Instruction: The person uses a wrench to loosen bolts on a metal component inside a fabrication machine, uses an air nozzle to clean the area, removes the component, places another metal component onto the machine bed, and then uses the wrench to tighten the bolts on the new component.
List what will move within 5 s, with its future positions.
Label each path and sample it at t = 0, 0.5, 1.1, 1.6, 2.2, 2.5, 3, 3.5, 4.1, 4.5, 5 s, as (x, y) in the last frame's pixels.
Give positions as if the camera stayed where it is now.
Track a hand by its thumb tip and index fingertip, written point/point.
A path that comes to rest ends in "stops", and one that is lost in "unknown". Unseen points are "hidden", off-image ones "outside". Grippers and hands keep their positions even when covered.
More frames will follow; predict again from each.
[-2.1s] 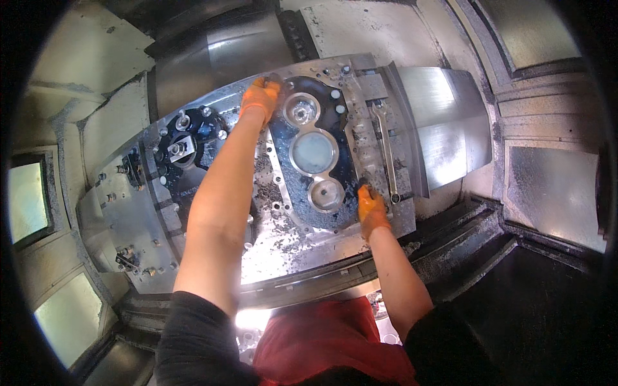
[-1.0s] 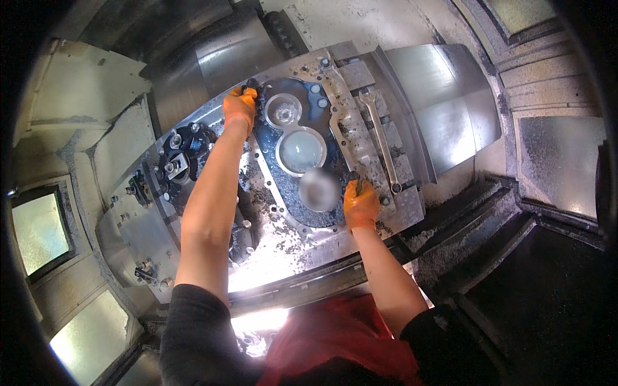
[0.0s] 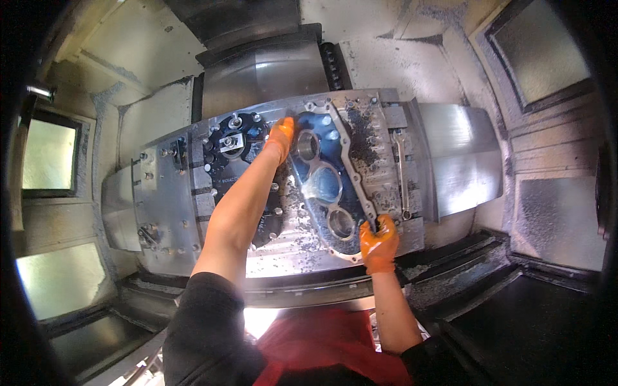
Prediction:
black metal housing cover with three bores: (326, 181) (288, 185) (268, 197) (279, 205) stops
yellow air gun with long nozzle: hidden hidden (451, 381) (451, 381) (459, 382) outside outside (221, 360) (232, 338) (196, 288) (251, 342)
left hand: (290, 117)/(291, 119) (300, 231)/(290, 219) (245, 256)/(242, 242) (205, 272)/(206, 259) (241, 322)/(242, 318) (238, 350)/(238, 345) (228, 367)/(237, 363) (208, 341)/(210, 335) (249, 374)/(247, 373) (226, 373)/(225, 370) (185, 330)/(187, 322)
right hand: (364, 223)/(372, 222) (294, 254)/(300, 254) (255, 266)/(263, 245) (367, 332)/(379, 326) (455, 357)/(465, 350) (399, 375)/(408, 374) (275, 378)/(281, 371) (231, 348)/(237, 349) (232, 323)/(237, 324) (201, 284)/(216, 279) (265, 338)/(270, 332)

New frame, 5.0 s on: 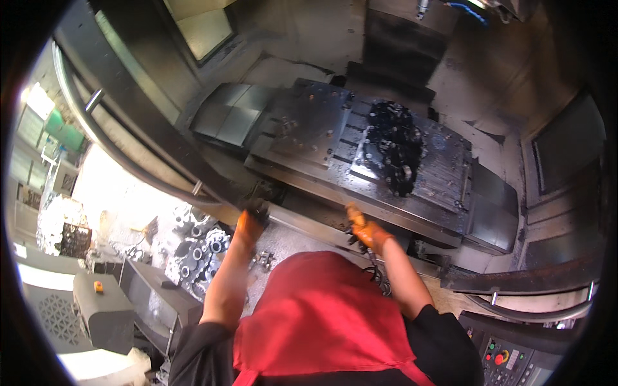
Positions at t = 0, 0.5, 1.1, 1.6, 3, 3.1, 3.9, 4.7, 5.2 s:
black metal housing cover with three bores: (403, 156) (403, 156) (403, 156) (403, 156) (403, 156) (403, 156) (403, 156) (405, 159) (420, 141)
yellow air gun with long nozzle: (356, 217) (371, 221) (339, 208) (316, 149) (363, 181) (355, 166) (410, 288) (411, 307) (397, 302)
left hand: (253, 208)/(263, 203) (293, 184)/(296, 180) (260, 262)/(261, 263) (266, 246)/(266, 244) (266, 261)/(267, 259) (258, 272)/(259, 269) (272, 229)/(272, 232) (390, 178)/(387, 177) (411, 152)/(407, 148)
right hand: (353, 233)/(354, 234) (367, 238)/(365, 240) (340, 219)/(343, 226) (323, 159)/(332, 168) (344, 191)/(349, 198) (343, 176)/(349, 182) (396, 292)/(394, 290) (398, 313)/(402, 312) (384, 303)/(392, 304)

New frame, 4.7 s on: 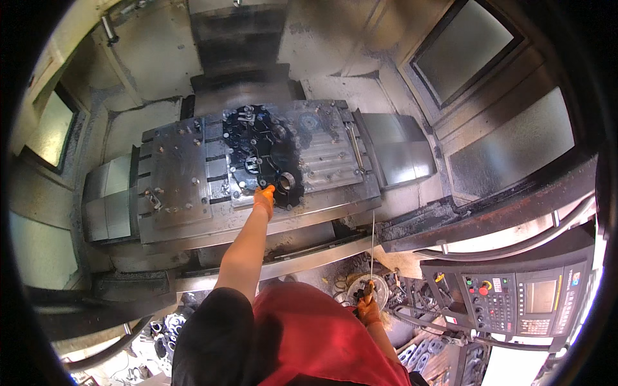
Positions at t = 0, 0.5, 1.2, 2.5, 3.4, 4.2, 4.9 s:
black metal housing cover with three bores: (276, 159) (281, 142) (301, 156) (300, 163) (300, 163) (301, 156) (294, 140)
yellow air gun with long nozzle: (368, 291) (352, 296) (365, 299) (347, 285) (341, 220) (378, 274) (360, 265)
left hand: (272, 184)/(269, 185) (277, 157)/(271, 153) (319, 185)/(317, 179) (242, 371)/(239, 368) (259, 378)/(256, 376) (286, 197)/(289, 197) (275, 163)/(266, 154)
right hand: (360, 299)/(363, 295) (342, 301)/(349, 294) (355, 307)/(362, 300) (338, 292)/(344, 292) (332, 231)/(333, 232) (371, 284)/(375, 277) (355, 273)/(357, 269)

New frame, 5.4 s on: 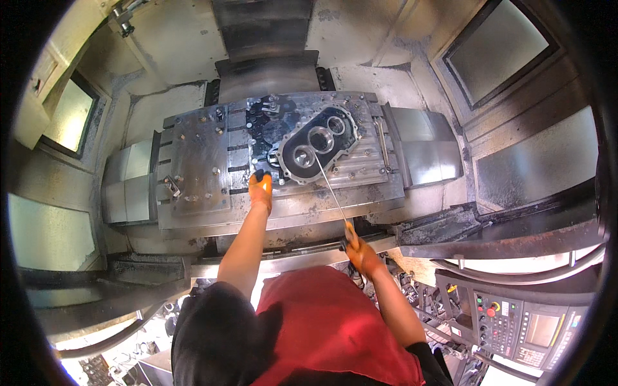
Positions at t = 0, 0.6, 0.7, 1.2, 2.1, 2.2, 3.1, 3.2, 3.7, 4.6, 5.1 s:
yellow air gun with long nozzle: (351, 234) (366, 248) (352, 252) (358, 230) (357, 265) (349, 313) (343, 311) (324, 288) (250, 253) (279, 227) (264, 185)
left hand: (268, 174)/(264, 170) (251, 312)/(248, 317) (250, 319)/(246, 322) (250, 337)/(249, 335) (222, 283)/(228, 279) (204, 247)/(217, 244) (212, 250)/(216, 247) (210, 271)/(213, 267) (239, 364)/(241, 363) (229, 348)/(229, 347) (226, 329)/(225, 326)
right hand: (349, 246)/(349, 240) (359, 260)/(360, 262) (356, 261)/(357, 262) (355, 236)/(358, 242) (351, 275)/(350, 279) (346, 322)/(345, 321) (341, 321)/(335, 313) (319, 302)/(317, 299) (252, 262)/(256, 261) (277, 234)/(286, 230) (256, 195)/(263, 201)

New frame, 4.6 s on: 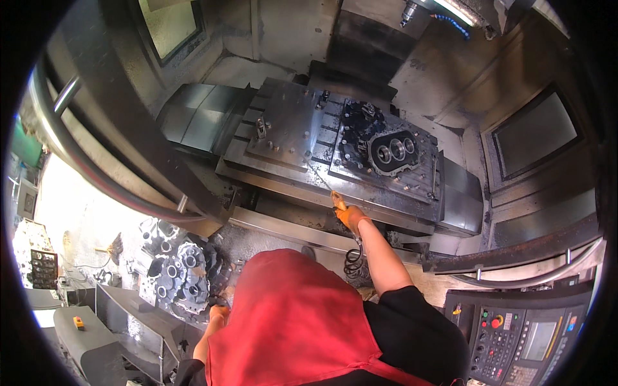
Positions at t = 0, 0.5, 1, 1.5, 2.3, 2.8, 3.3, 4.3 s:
yellow air gun with long nozzle: (339, 203) (344, 162) (324, 137) (347, 207) (395, 244) (399, 236) (421, 207) (369, 218)
left hand: (225, 306)/(223, 307) (240, 282)/(239, 279) (233, 319)/(231, 318) (227, 282)/(228, 283) (236, 292)/(237, 291) (266, 301)/(266, 298) (256, 307)/(252, 305) (253, 288)/(254, 286)
right hand: (336, 207)/(343, 208) (336, 166)/(336, 175) (322, 145)/(326, 154) (345, 219)/(349, 222) (389, 252)/(386, 253) (395, 243)/(394, 247) (424, 209)/(419, 215) (367, 228)/(364, 226)

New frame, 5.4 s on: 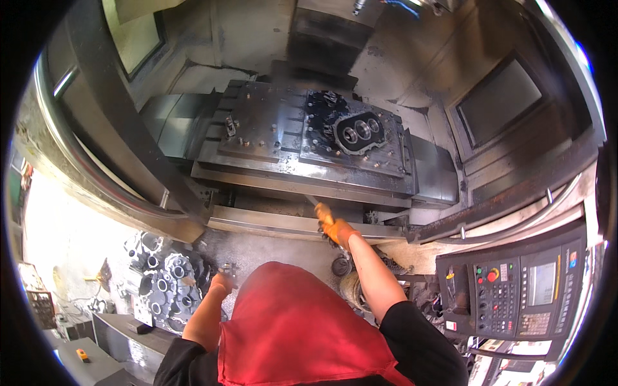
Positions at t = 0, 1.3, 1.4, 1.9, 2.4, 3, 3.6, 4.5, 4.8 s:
black metal housing cover with three bores: (360, 130) (360, 130) (360, 130) (362, 134) (377, 125) (385, 152) (347, 144) (275, 155) (268, 127)
yellow air gun with long nozzle: (324, 214) (461, 241) (473, 229) (469, 242) (462, 238) stops
left hand: (236, 286)/(234, 284) (312, 224)/(306, 203) (327, 206)/(323, 181) (345, 155)/(349, 151) (369, 140)/(371, 129) (402, 135)/(399, 136) (320, 135)/(323, 135) (248, 161)/(248, 159) (242, 127)/(240, 127)
right hand: (324, 225)/(325, 229) (447, 236)/(442, 239) (457, 229)/(453, 235) (457, 247)/(455, 255) (398, 262)/(396, 273) (384, 176)/(372, 167) (372, 145)/(369, 143) (298, 164)/(301, 166) (289, 126)/(296, 135)

